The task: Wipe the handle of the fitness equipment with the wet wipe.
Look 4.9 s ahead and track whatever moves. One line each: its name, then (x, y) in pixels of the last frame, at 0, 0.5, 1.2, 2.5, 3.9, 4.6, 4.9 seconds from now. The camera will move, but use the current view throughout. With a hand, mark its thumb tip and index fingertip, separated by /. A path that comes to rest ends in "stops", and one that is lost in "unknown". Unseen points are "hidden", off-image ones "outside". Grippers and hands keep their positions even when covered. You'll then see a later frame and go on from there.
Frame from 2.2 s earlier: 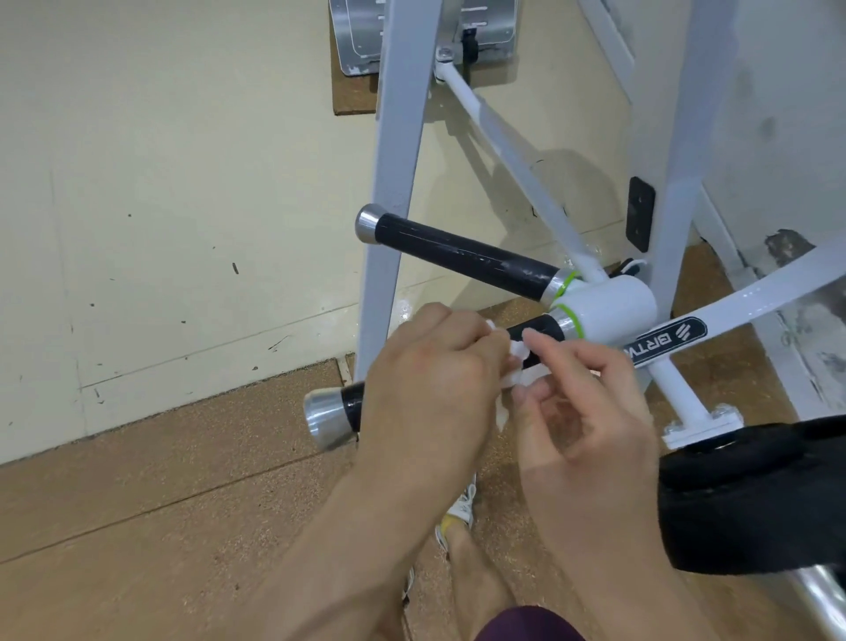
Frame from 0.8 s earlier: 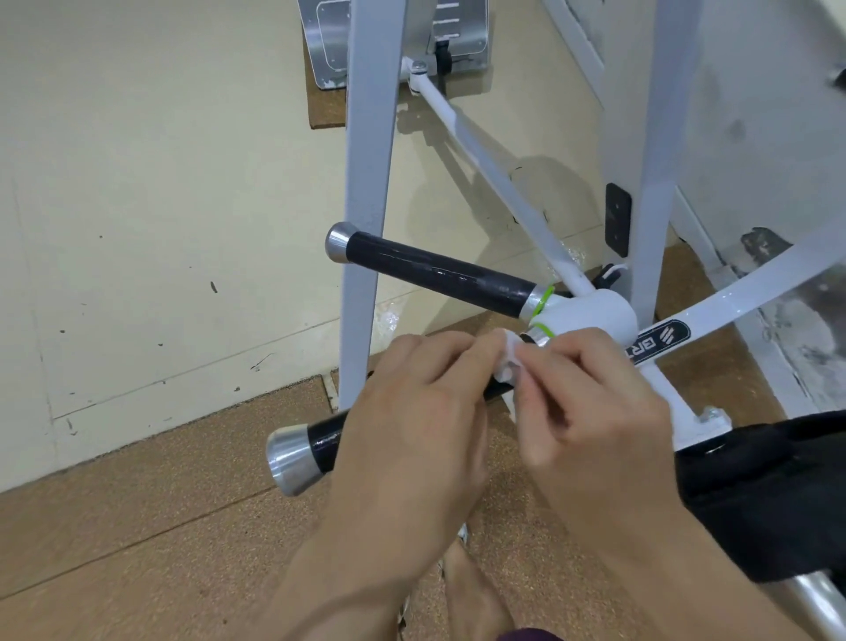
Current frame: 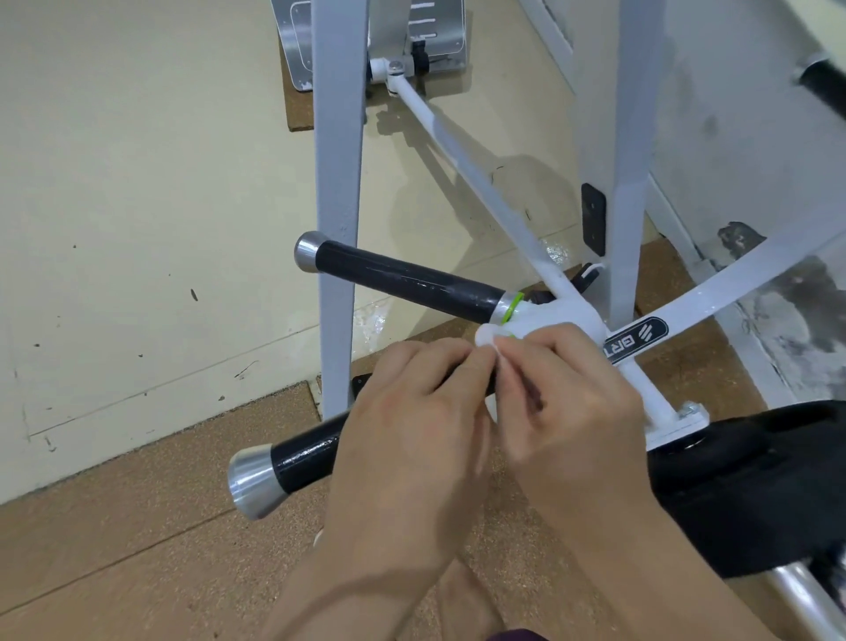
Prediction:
white wet wipe: (489, 337) (502, 341) (496, 330) (455, 345) (413, 357) (405, 379) (395, 382)
left hand: (471, 387)/(493, 357) (488, 326)/(478, 350) (496, 329)/(469, 366) (440, 339)/(455, 331) (274, 432)/(289, 428) (401, 381)/(402, 397) (392, 371)/(397, 393)
right hand: (512, 349)/(503, 343) (554, 345)/(533, 324) (543, 351)/(517, 332) (452, 349)/(432, 350) (403, 350)/(387, 353) (420, 363)/(400, 360) (411, 367)/(388, 379)

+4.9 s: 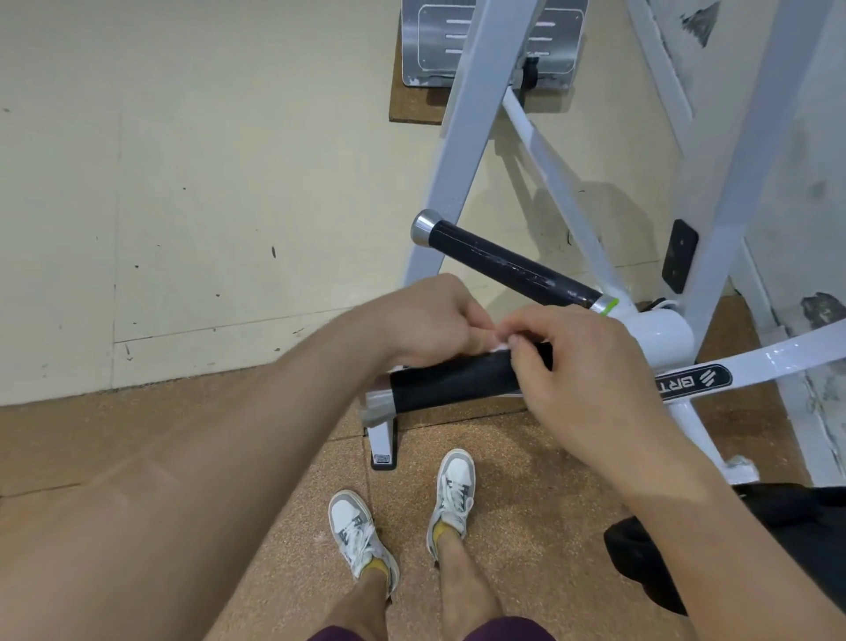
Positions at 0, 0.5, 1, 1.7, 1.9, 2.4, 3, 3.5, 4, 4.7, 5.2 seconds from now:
white wet wipe: (500, 348) (453, 354) (381, 362) (394, 363) (407, 387) (403, 403) (408, 424) (385, 428) (410, 420) (409, 421) (484, 407)
left hand: (496, 339)/(496, 358) (447, 355)/(455, 367) (386, 356)/(392, 362) (393, 349)/(391, 363) (408, 396)/(415, 385) (386, 421)/(403, 407) (390, 427)/(395, 428) (382, 418)/(412, 403) (391, 410)/(415, 378) (389, 406)/(415, 378) (405, 415)/(436, 390)
right hand: (520, 336)/(497, 342) (477, 346)/(455, 349) (470, 359)/(446, 355) (456, 379)/(433, 371) (464, 388)/(441, 362) (393, 436)/(373, 436) (410, 426)/(403, 409) (390, 415)/(386, 396) (417, 406)/(410, 398) (402, 412)/(405, 402) (480, 407)/(481, 394)

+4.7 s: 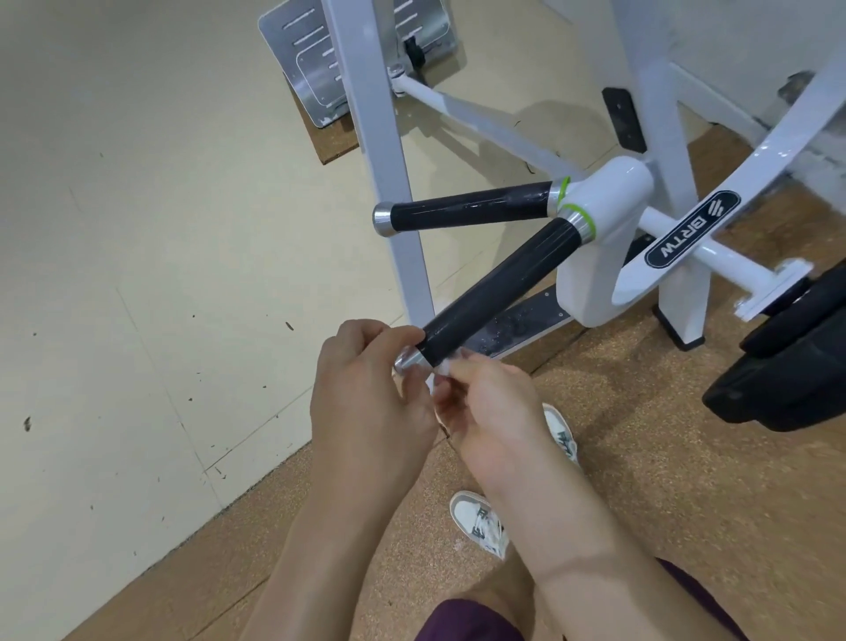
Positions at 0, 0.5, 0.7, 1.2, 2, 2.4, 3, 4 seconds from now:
white wet wipe: (443, 369) (496, 324) (494, 327) (532, 297) (587, 256) (590, 259) (588, 257) (556, 207)
left hand: (416, 361)/(424, 328) (433, 362)/(446, 329) (466, 356)/(476, 352) (518, 343)/(529, 326) (505, 285)/(513, 269) (505, 285)/(513, 269) (508, 290)/(530, 265) (555, 177)/(545, 163)
right hand: (434, 366)/(430, 355) (494, 326)/(488, 315) (482, 329)/(481, 329) (517, 302)/(511, 296) (568, 261)/(571, 258) (574, 261)/(582, 255) (571, 261)/(584, 250) (601, 229)/(575, 200)

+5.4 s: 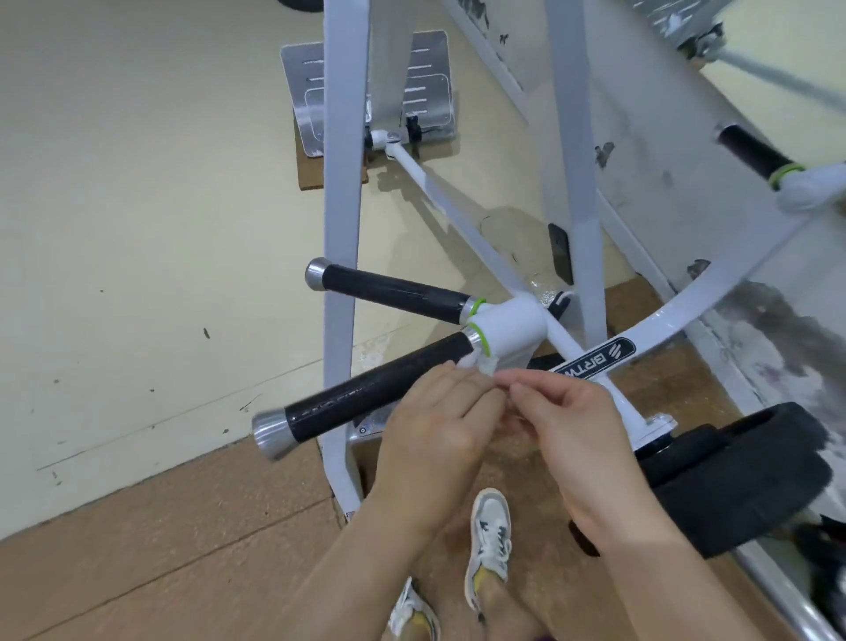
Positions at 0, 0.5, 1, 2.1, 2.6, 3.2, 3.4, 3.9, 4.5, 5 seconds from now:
white wet wipe: (481, 366) (508, 370) (534, 281) (467, 293) (456, 283) (461, 296) (440, 288) (462, 282) (438, 268) (395, 266)
left hand: (482, 380)/(492, 393) (499, 370)/(502, 350) (497, 303)/(507, 275) (449, 302)/(467, 286) (426, 292)/(442, 285) (427, 284)/(429, 274) (425, 278)/(429, 266) (439, 281)/(450, 283) (436, 275)/(443, 285) (388, 264)/(396, 273)
right hand: (509, 387)/(484, 374) (535, 379)/(522, 357) (550, 265)/(554, 264) (443, 281)/(450, 288) (463, 280)/(466, 283) (450, 288)/(454, 292) (429, 285)/(432, 287) (472, 286)/(455, 258) (450, 264)/(420, 243) (413, 262)/(386, 265)

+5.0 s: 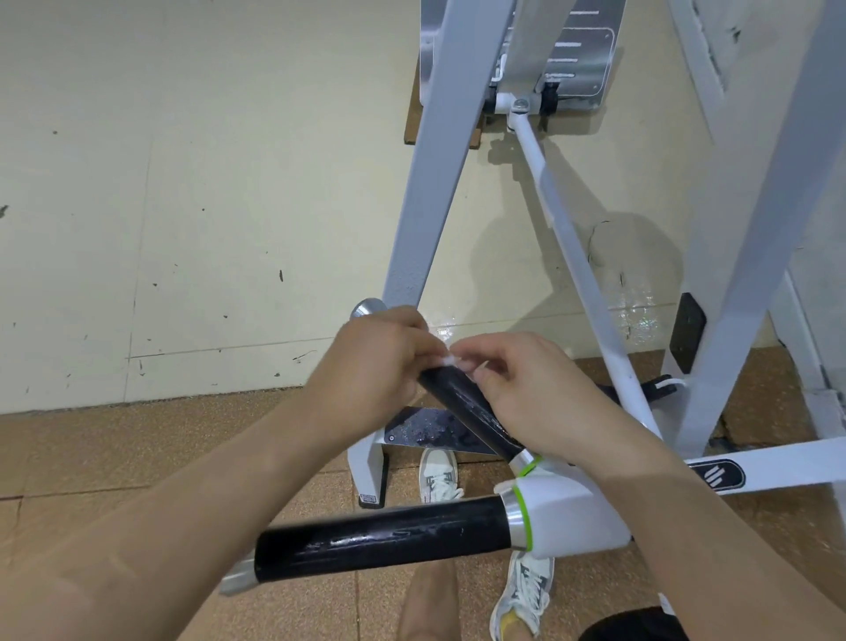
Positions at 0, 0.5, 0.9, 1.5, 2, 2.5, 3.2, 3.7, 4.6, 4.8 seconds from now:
white wet wipe: (451, 358) (388, 305) (358, 300) (376, 323) (377, 330) (372, 322) (370, 294) (414, 325) (432, 336) (439, 344)
left hand: (441, 357)/(451, 362) (387, 294)/(387, 301) (343, 303)/(353, 299) (360, 320)/(374, 310) (365, 346)/(377, 314) (342, 332)/(373, 312) (379, 306)/(383, 286) (388, 308)/(391, 303) (403, 316)/(416, 317) (429, 330)/(432, 329)
right hand: (475, 361)/(439, 354) (447, 339)/(419, 323) (417, 316)/(388, 283) (394, 297)/(367, 302) (397, 309)/(376, 311) (372, 324)/(358, 307) (357, 294)/(366, 307) (407, 319)/(398, 331) (429, 344)/(421, 340) (435, 352)/(428, 343)

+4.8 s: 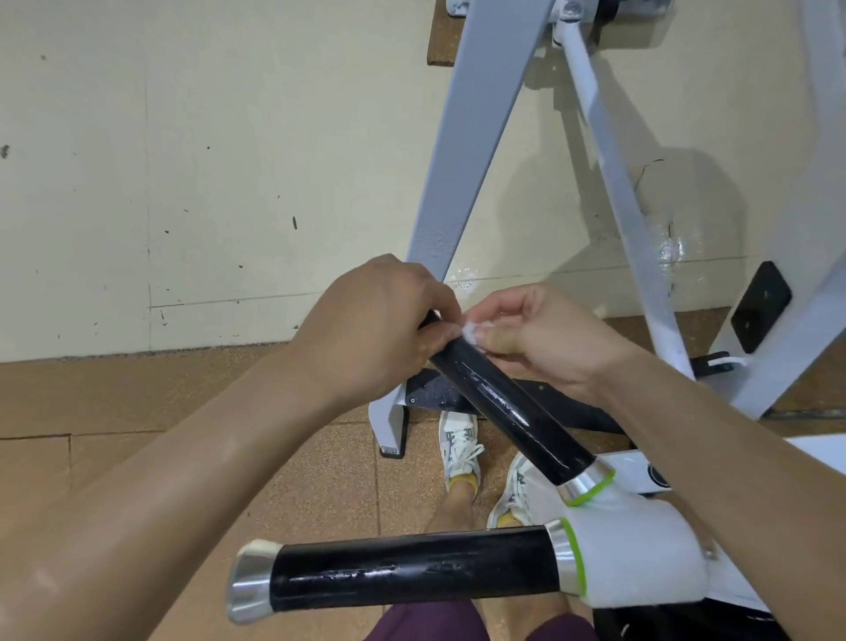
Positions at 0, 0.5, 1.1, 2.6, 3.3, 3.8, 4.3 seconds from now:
white wet wipe: (471, 333) (506, 359) (556, 404) (537, 492) (506, 438) (465, 409) (459, 372)
left hand: (461, 321)/(464, 317) (509, 366)/(474, 338) (576, 442)/(510, 388) (516, 485)/(512, 477) (500, 440)/(469, 452) (470, 412)/(440, 427) (453, 369)/(437, 382)
right hand: (465, 341)/(459, 333) (496, 362)/(498, 360) (550, 404)/(551, 407) (528, 490)/(509, 489) (499, 459)/(475, 436) (460, 394)/(456, 402) (490, 350)/(454, 364)

